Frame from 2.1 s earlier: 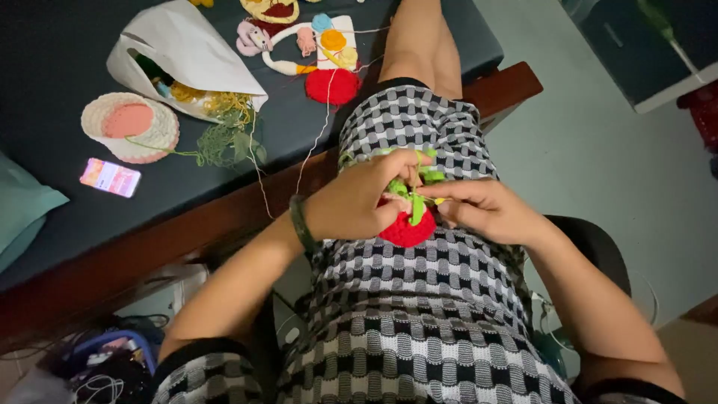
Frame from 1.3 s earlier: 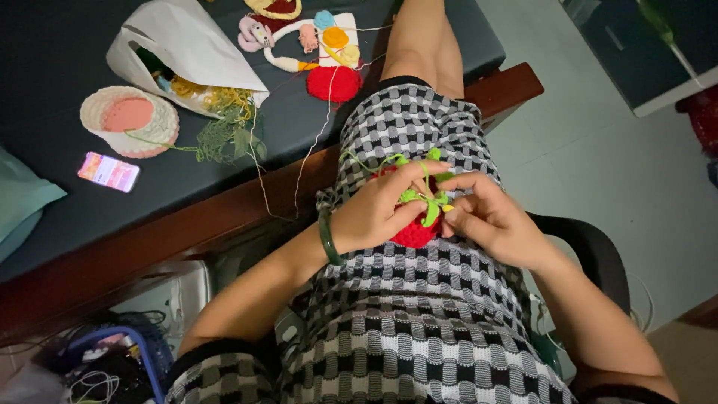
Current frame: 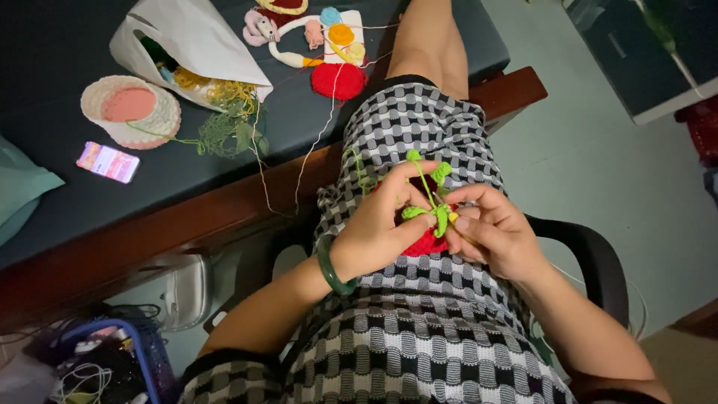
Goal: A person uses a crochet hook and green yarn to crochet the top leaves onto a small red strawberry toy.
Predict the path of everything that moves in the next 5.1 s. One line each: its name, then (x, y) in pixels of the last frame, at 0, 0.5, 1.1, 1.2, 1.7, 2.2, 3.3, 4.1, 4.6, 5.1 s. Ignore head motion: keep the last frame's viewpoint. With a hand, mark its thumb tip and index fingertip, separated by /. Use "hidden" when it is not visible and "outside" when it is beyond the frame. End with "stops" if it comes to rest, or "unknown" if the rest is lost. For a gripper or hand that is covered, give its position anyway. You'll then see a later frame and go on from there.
red crocheted strawberry with green leaves: (424, 215) (416, 212) (415, 213) (416, 213) (419, 210) (419, 212) (421, 219) (436, 221) (443, 219) (447, 225)
yellow-handled crochet hook: (451, 217) (446, 220) (449, 227) (452, 229) (451, 233) (452, 230) (461, 230) (480, 231) (479, 226) (473, 224)
left hand: (431, 216)/(435, 163) (418, 207)/(410, 159) (417, 220)/(414, 177) (418, 220)/(416, 180) (425, 235)/(430, 199) (429, 232)/(414, 173) (426, 235)/(422, 157) (437, 237)/(455, 164) (456, 229)/(465, 154) (448, 241)/(481, 159)
right hand: (462, 223)/(446, 197) (456, 229)/(434, 202) (457, 231)/(430, 214) (460, 233)/(431, 216) (474, 250)/(440, 227) (462, 238)/(435, 206) (462, 239)/(464, 207) (494, 241)/(480, 231) (486, 234)/(476, 228) (500, 239)/(479, 221)

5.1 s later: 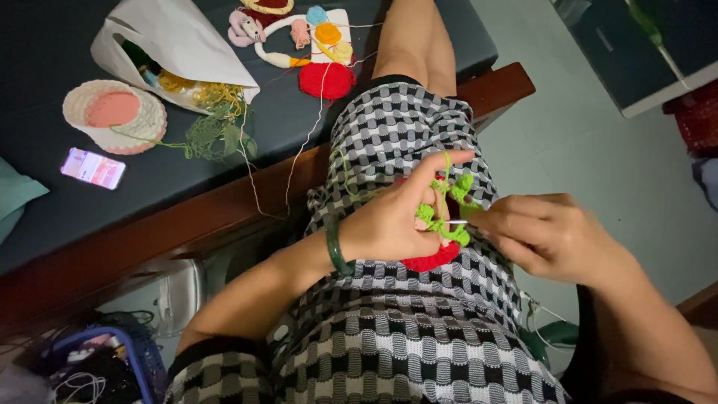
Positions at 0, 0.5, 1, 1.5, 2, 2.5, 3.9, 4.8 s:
red crocheted strawberry with green leaves: (438, 224) (440, 225) (433, 216) (429, 216) (420, 222) (416, 219) (425, 216) (394, 186)
yellow-handled crochet hook: (463, 222) (485, 234) (466, 216) (452, 213) (462, 225) (459, 216) (457, 220) (434, 222)
left hand: (439, 240)/(469, 157) (434, 252)/(479, 175) (442, 224)/(446, 168) (445, 226)/(437, 162) (401, 178)/(417, 163) (390, 180)/(412, 181) (429, 235)/(440, 190) (391, 233)/(403, 189)
right hand: (491, 236)/(469, 219) (493, 242)/(471, 232) (466, 224)/(444, 208) (464, 219)/(442, 210) (442, 245)/(437, 240) (445, 236)/(442, 237) (447, 231)/(444, 227) (421, 239)/(409, 216)

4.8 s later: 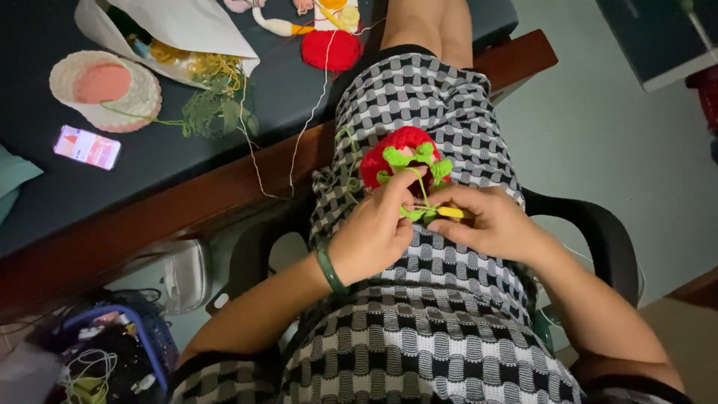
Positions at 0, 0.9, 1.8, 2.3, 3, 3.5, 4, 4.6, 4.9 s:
yellow-handled crochet hook: (449, 211) (447, 219) (448, 203) (452, 191) (439, 196) (436, 190) (437, 203) (436, 188) (433, 191)
left hand: (402, 222)/(417, 175) (411, 226)/(427, 187) (417, 219)/(418, 155) (420, 211)/(415, 140) (414, 214)/(421, 149) (420, 208)/(422, 143) (414, 216)/(433, 168) (423, 208)/(427, 146) (416, 199)/(420, 137)
right hand: (434, 228)/(422, 204) (430, 224)/(422, 219) (462, 212)/(430, 200) (456, 199)/(443, 184) (476, 212)/(446, 200) (470, 201)/(445, 192) (485, 226)/(450, 215) (472, 203)/(440, 191) (476, 204)/(443, 193)

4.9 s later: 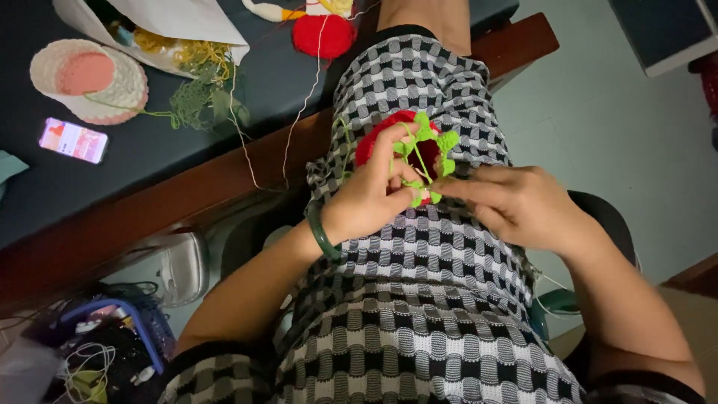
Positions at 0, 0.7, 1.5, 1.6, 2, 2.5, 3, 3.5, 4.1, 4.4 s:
yellow-handled crochet hook: (430, 187) hidden hidden hidden hidden (448, 196) (443, 193) hidden hidden hidden
left hand: (413, 195)/(416, 130) (410, 185)/(404, 131) (404, 190)/(406, 136) (404, 191)/(406, 135) (403, 190)/(418, 146) (396, 193)/(413, 147) (402, 187)/(415, 145) (402, 185)/(408, 141) (399, 187)/(404, 143) (396, 188)/(403, 144)
right hand: (474, 200)/(439, 189) (459, 208)/(431, 192) (460, 207)/(429, 191) (458, 209)/(427, 191) (454, 214)/(429, 198) (450, 212)/(431, 199) (443, 207)/(429, 194) (457, 200)/(427, 185) (444, 209)/(420, 193) (445, 211)/(419, 194)

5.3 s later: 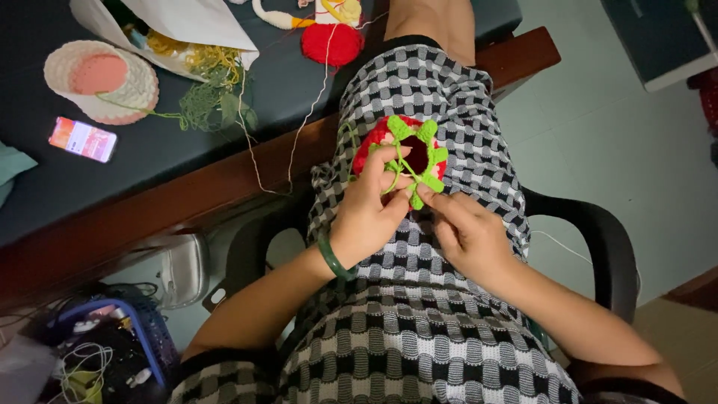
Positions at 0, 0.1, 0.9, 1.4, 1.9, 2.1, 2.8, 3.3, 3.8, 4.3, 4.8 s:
red crocheted strawberry with green leaves: (404, 157) (404, 156) (407, 160) (429, 168) (426, 174) (420, 178) (427, 191) (427, 187) (433, 195) (422, 179) (434, 201)
yellow-handled crochet hook: hidden hidden (438, 195) (446, 191) (449, 191) (446, 186) (450, 203) (465, 193) (450, 189) (464, 213) (471, 197)
left hand: (403, 193)/(406, 151) (404, 193)/(406, 150) (417, 195)/(410, 139) (425, 188)/(400, 120) (421, 190)/(389, 113) (419, 192)/(394, 115) (411, 199)/(420, 131) (434, 203)/(440, 132) (446, 204)/(462, 140) (449, 208)/(453, 169) (440, 204)/(455, 116)
right hand: (442, 216)/(423, 198) (441, 215)/(424, 198) (442, 202)/(434, 184) (449, 199)/(453, 171) (448, 198)/(451, 182) (451, 201)/(447, 189) (468, 211)/(449, 198) (473, 205)/(451, 179) (473, 209)/(453, 193) (464, 200)/(461, 189) (471, 206)/(488, 181)

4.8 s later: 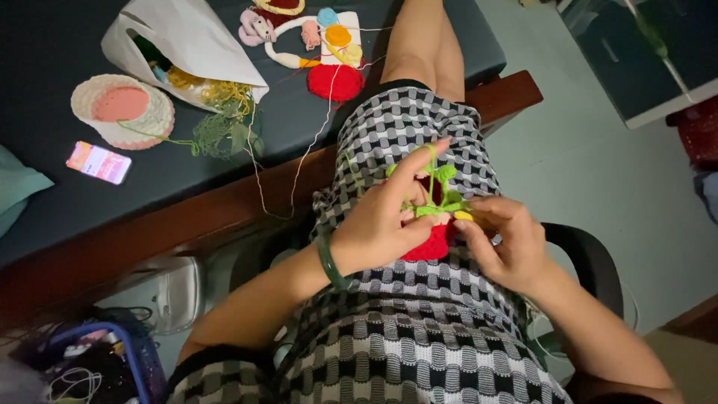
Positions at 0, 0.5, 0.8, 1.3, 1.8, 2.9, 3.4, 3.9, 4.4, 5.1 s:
red crocheted strawberry with green leaves: (427, 215) (416, 231) (413, 236) (425, 233) (409, 186) (399, 196) (396, 199) stops
yellow-handled crochet hook: (462, 215) (469, 219) (469, 223) (469, 225) (445, 215) (432, 223) (426, 224) hidden hidden hidden
left hand: (433, 219)/(444, 141) (424, 224)/(466, 152) (420, 230)/(476, 169) (433, 227)/(477, 168) (429, 224)/(453, 171) (414, 236)/(432, 178) (410, 236)/(421, 177) (402, 232)/(427, 186) (410, 232)/(443, 181) (407, 237)/(422, 178)
right hand: (462, 223)/(477, 201) (470, 224)/(485, 205) (472, 226)/(482, 207) (483, 228)/(469, 199) (468, 227)/(443, 212) (468, 234)/(438, 222) (465, 244)/(434, 229) (464, 250)/(434, 236) (466, 255)/(434, 246) (449, 256)/(430, 246)

